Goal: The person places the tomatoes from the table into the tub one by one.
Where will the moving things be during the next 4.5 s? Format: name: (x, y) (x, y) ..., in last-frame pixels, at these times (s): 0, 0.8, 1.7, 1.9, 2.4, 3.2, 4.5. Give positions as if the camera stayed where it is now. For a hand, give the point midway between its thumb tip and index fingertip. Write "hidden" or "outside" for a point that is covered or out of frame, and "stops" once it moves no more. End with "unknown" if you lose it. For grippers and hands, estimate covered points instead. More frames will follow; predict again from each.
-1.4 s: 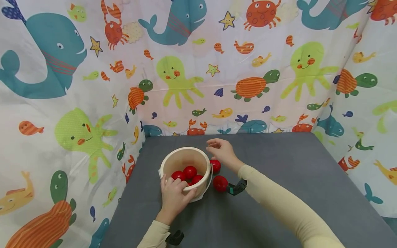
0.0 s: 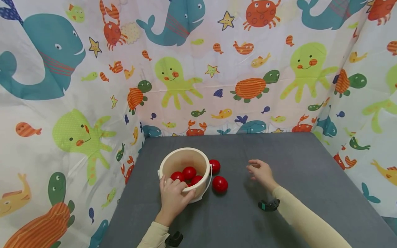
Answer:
red tomato: (220, 185) (219, 185) (219, 185) (219, 185) (222, 185) (240, 177) (212, 152)
right hand: (248, 164) (225, 176) (219, 178) (219, 178) (223, 177) (240, 170) (212, 146)

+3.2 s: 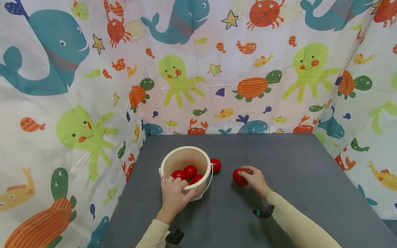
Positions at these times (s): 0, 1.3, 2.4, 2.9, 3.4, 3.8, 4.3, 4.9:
red tomato: (241, 177) (214, 151) (185, 161) (184, 166) (190, 173) stops
right hand: (240, 170) (214, 145) (185, 156) (184, 160) (184, 160) (185, 160) (189, 152) (216, 129)

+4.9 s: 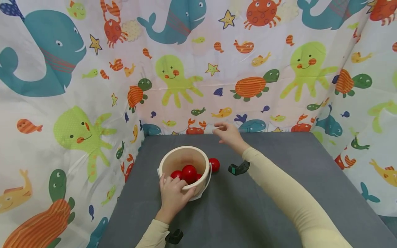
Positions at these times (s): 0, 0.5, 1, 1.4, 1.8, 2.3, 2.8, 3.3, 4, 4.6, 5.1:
red tomato: (213, 165) (213, 165) (213, 165) (213, 165) (213, 165) (213, 164) (213, 164) (215, 167) (223, 175) (234, 177) (248, 168)
right hand: (215, 128) (227, 127) (224, 139) (221, 147) (219, 153) (215, 157) (213, 158) (215, 161) (224, 169) (236, 171) (250, 162)

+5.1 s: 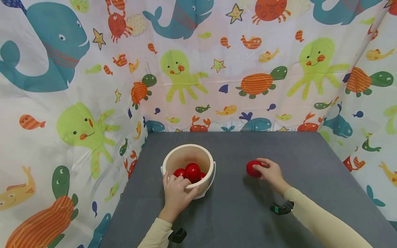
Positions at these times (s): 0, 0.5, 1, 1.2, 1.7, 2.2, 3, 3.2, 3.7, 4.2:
red tomato: (254, 169) (263, 152) (256, 140) (249, 140) (228, 141) (206, 145) (191, 157) (192, 158) (191, 162) (190, 165)
right hand: (256, 162) (265, 145) (259, 133) (251, 133) (230, 135) (208, 139) (194, 150) (193, 152) (192, 156) (190, 159)

